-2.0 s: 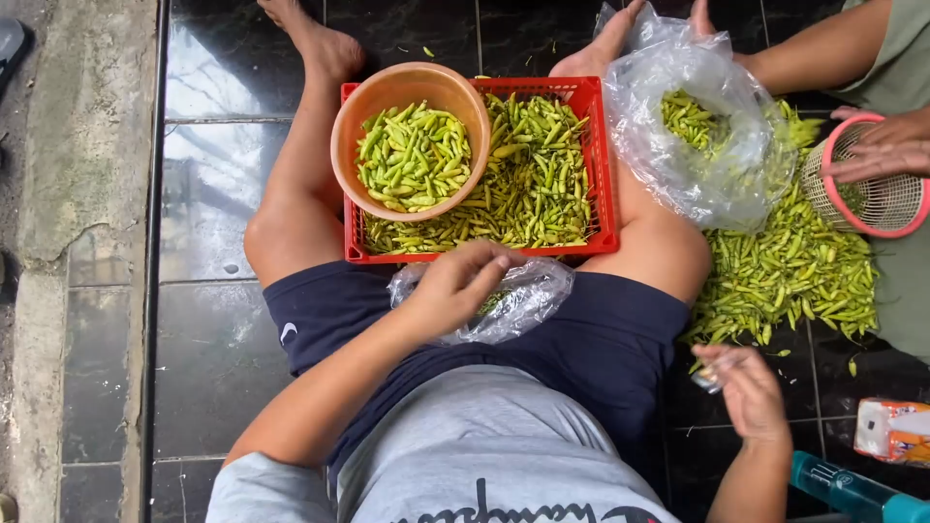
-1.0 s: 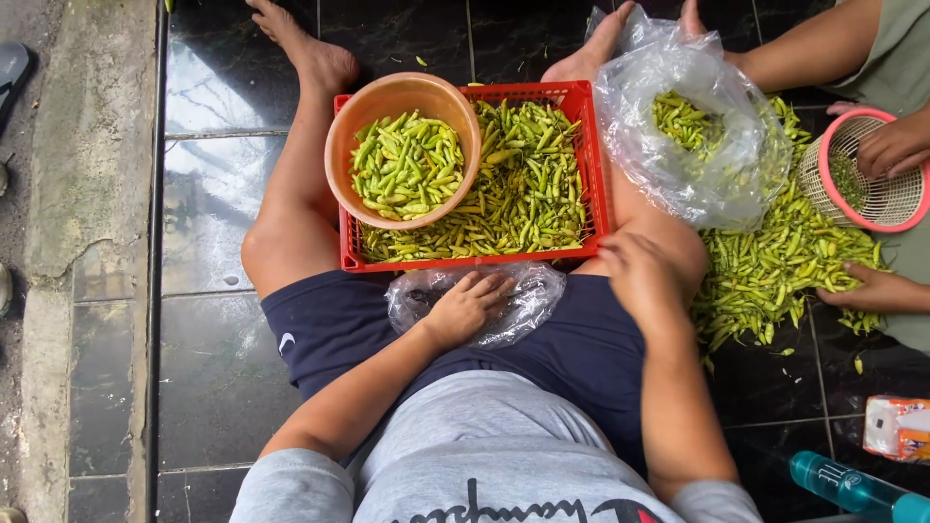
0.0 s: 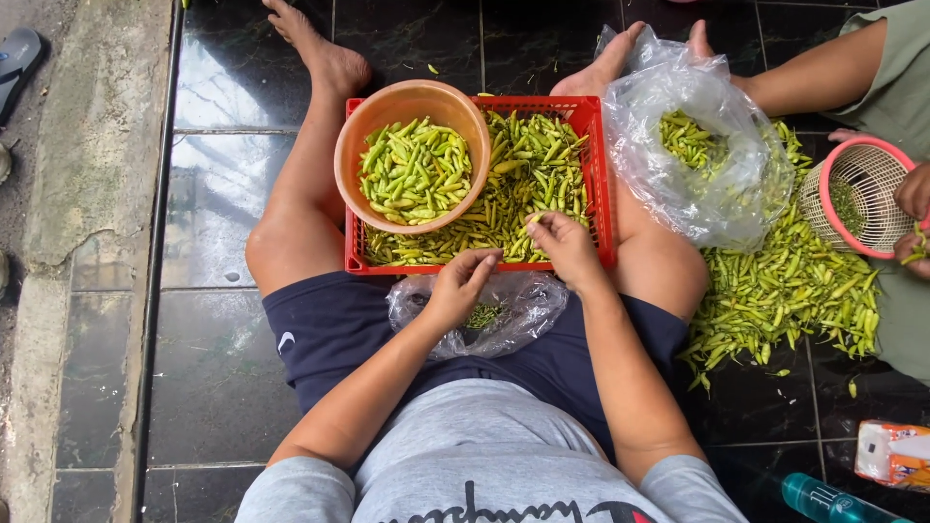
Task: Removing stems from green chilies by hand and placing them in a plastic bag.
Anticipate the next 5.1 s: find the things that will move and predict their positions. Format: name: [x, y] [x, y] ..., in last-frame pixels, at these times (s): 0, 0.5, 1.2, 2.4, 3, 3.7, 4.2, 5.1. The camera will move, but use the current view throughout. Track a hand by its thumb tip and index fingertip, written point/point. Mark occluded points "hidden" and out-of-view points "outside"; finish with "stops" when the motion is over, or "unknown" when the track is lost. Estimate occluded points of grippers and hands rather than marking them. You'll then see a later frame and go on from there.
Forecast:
handful of green chilies: [533, 221] [499, 273] [484, 296] [492, 308] [533, 277] [523, 276] [496, 286] [502, 299]
left hand: [494, 262]/[501, 255] [490, 286]/[489, 279] [476, 285]/[475, 293] [487, 305]/[488, 308] [488, 252]/[482, 244] [485, 254]/[484, 251] [489, 284]/[491, 284] [476, 301]/[479, 303]
right hand: [529, 225]/[526, 222] [500, 274]/[501, 266] [487, 293]/[485, 287] [496, 296]/[492, 296] [545, 257]/[532, 260] [529, 263]/[522, 262] [501, 283]/[501, 277] [482, 304]/[484, 295]

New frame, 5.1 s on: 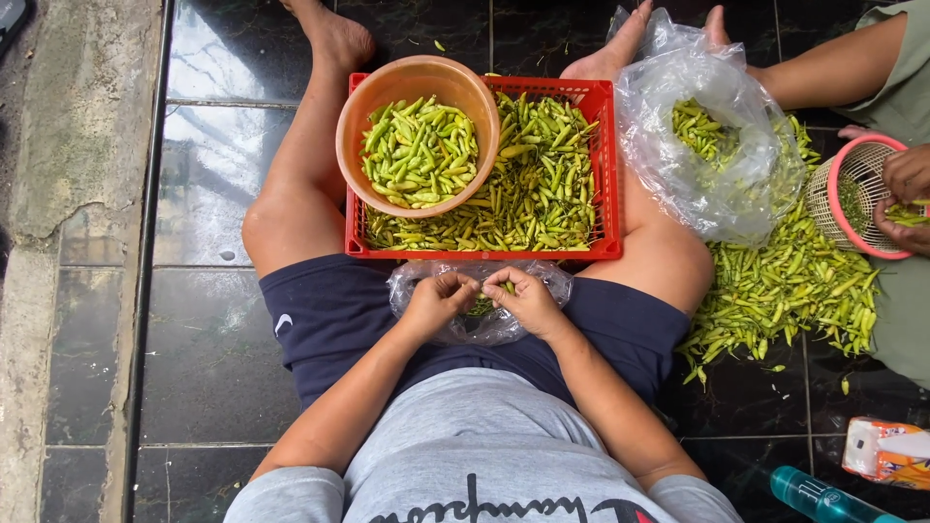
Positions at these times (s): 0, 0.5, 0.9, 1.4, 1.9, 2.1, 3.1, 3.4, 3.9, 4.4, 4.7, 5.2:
handful of green chilies: [503, 288] [497, 304] [493, 286] [519, 300] hidden hidden [500, 302] [498, 297] [494, 295] [539, 274] [557, 262] [545, 268]
left hand: [476, 289]/[479, 291] [485, 296]/[489, 299] [468, 272]/[469, 272] [486, 331]/[481, 326] [497, 305]/[501, 307] [493, 301]/[493, 306] [479, 287]/[479, 280] [481, 289]/[475, 287] [486, 291]/[480, 300] [490, 304]/[485, 286] [514, 226]/[518, 216] [499, 225]/[502, 215]
right hand: [483, 292]/[485, 283] [496, 281]/[493, 281] [482, 293]/[481, 279] [511, 286]/[505, 277] [526, 316]/[526, 321] [529, 315]/[523, 317] [493, 285]/[487, 278] [494, 282]/[488, 279] [496, 279]/[490, 283] [547, 251]/[538, 254] [573, 238]/[557, 246] [553, 244]/[541, 249]

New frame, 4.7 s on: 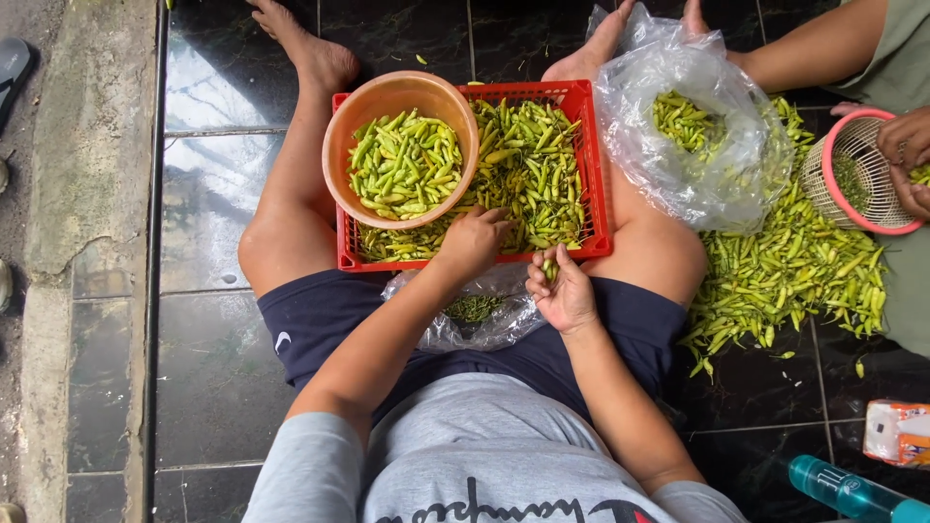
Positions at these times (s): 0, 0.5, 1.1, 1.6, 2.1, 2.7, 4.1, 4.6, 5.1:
handful of green chilies: [549, 267] [538, 275] [506, 288] [502, 298] [508, 286] [503, 291] [512, 293] [502, 282] [490, 278]
left hand: [504, 234]/[508, 224] [488, 234]/[491, 224] [495, 294]/[503, 276] [485, 282]/[484, 262] [479, 296]/[479, 290] [481, 311]/[479, 310] [466, 230]/[461, 231] [474, 267]/[472, 269] [475, 287]/[474, 284]
right hand: [564, 243]/[548, 252] [544, 250]/[533, 255] [511, 270]/[504, 274] [506, 279]/[494, 276] [492, 289]/[493, 282] [498, 289]/[493, 285] [508, 278]/[509, 278] [498, 276]/[499, 265] [493, 281]/[489, 274]

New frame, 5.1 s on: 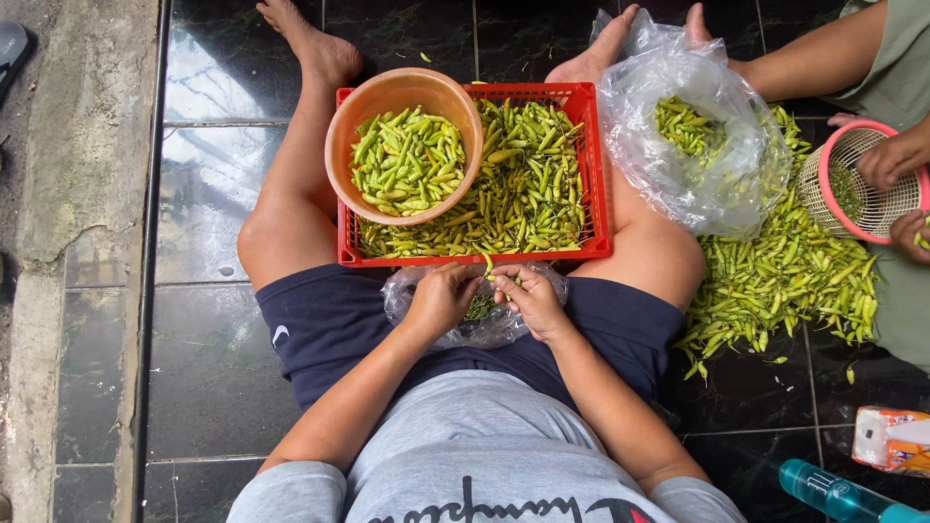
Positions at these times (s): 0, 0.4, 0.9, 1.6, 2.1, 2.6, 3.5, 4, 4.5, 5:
handful of green chilies: [494, 275] [504, 281] [499, 282] [507, 291] [505, 295] [518, 294] hidden hidden hidden hidden
left hand: [479, 284]/[478, 280] [489, 293]/[491, 292] [477, 298]/[478, 295] [488, 298]/[488, 300] [488, 304]/[489, 304] [486, 317]/[481, 311] [489, 259]/[494, 256] [546, 241]/[558, 214] [512, 215]/[509, 194] [497, 214]/[503, 197]
right hand: [497, 278]/[492, 271] [506, 273]/[497, 274] [495, 280]/[498, 278] [503, 285]/[497, 282] [502, 291]/[498, 287] [518, 277]/[513, 270] [569, 198]/[555, 185] [605, 218]/[598, 200] [593, 223]/[589, 207] [581, 226]/[579, 211]

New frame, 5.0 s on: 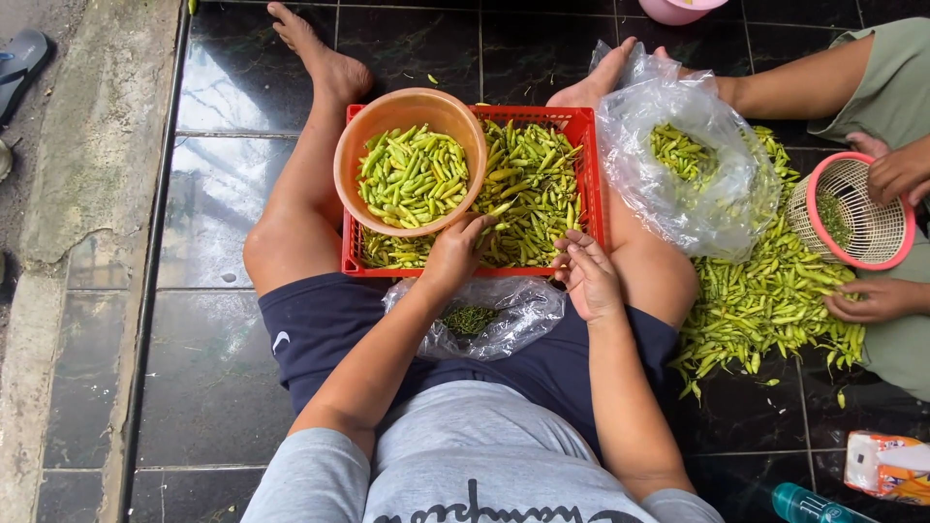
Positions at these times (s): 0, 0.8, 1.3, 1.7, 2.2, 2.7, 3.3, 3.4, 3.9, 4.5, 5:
handful of green chilies: [496, 212] [509, 221] [489, 236] [473, 241] [471, 290] [466, 295] [462, 297] [461, 300] [471, 300] stops
left hand: [490, 232]/[496, 216] [499, 244]/[507, 223] [499, 235]/[498, 223] [485, 247]/[485, 250] [469, 298]/[468, 294] [470, 303]/[470, 306] [478, 303]/[478, 314] [477, 306]/[476, 313] [475, 308]/[474, 316] [473, 303]/[476, 307] [471, 304]/[474, 307]
right hand: [571, 245]/[569, 231] [523, 216]/[519, 210] [565, 212]/[556, 197] [513, 250]/[512, 246] [485, 297]/[482, 283] [486, 300]/[482, 287] [486, 307]/[479, 299] [488, 310]/[480, 302] [485, 316]/[479, 286] [482, 307]/[484, 292] [481, 313]/[482, 299]

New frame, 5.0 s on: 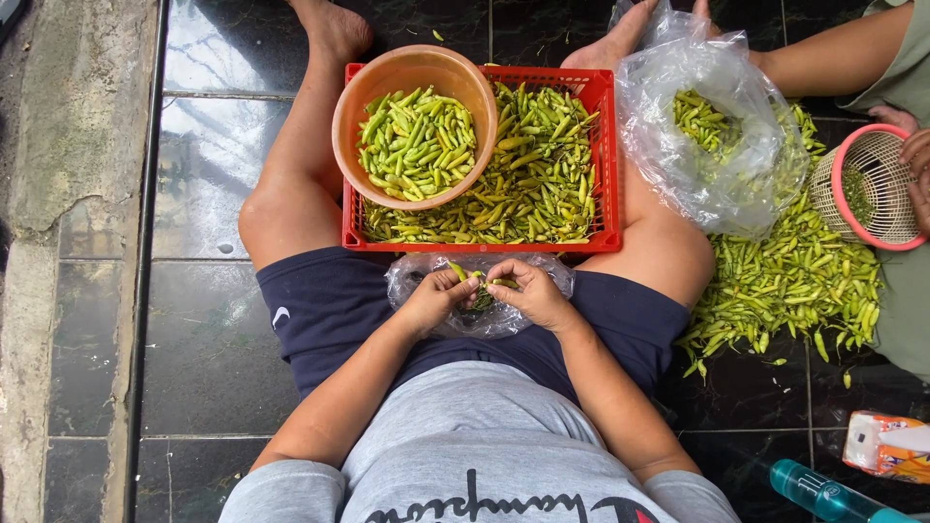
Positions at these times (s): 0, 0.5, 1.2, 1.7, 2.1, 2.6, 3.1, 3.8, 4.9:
handful of green chilies: [480, 278] [489, 277] [491, 275] [498, 273] [495, 279] [501, 270] [500, 273] [497, 277] [538, 257]
left hand: [476, 280]/[479, 284] [483, 290]/[481, 300] [479, 284]/[481, 289] [486, 290]/[485, 295] [479, 303]/[470, 303] [475, 286]/[485, 281] [473, 279]/[476, 281] [475, 279]/[478, 280] [494, 220]/[486, 220]
right hand: [487, 290]/[488, 276] [486, 296]/[486, 266] [489, 277]/[489, 269] [498, 272]/[495, 267] [487, 288]/[489, 263] [494, 271]/[493, 260] [491, 276]/[492, 265] [488, 280]/[487, 271] [544, 245]/[533, 238]

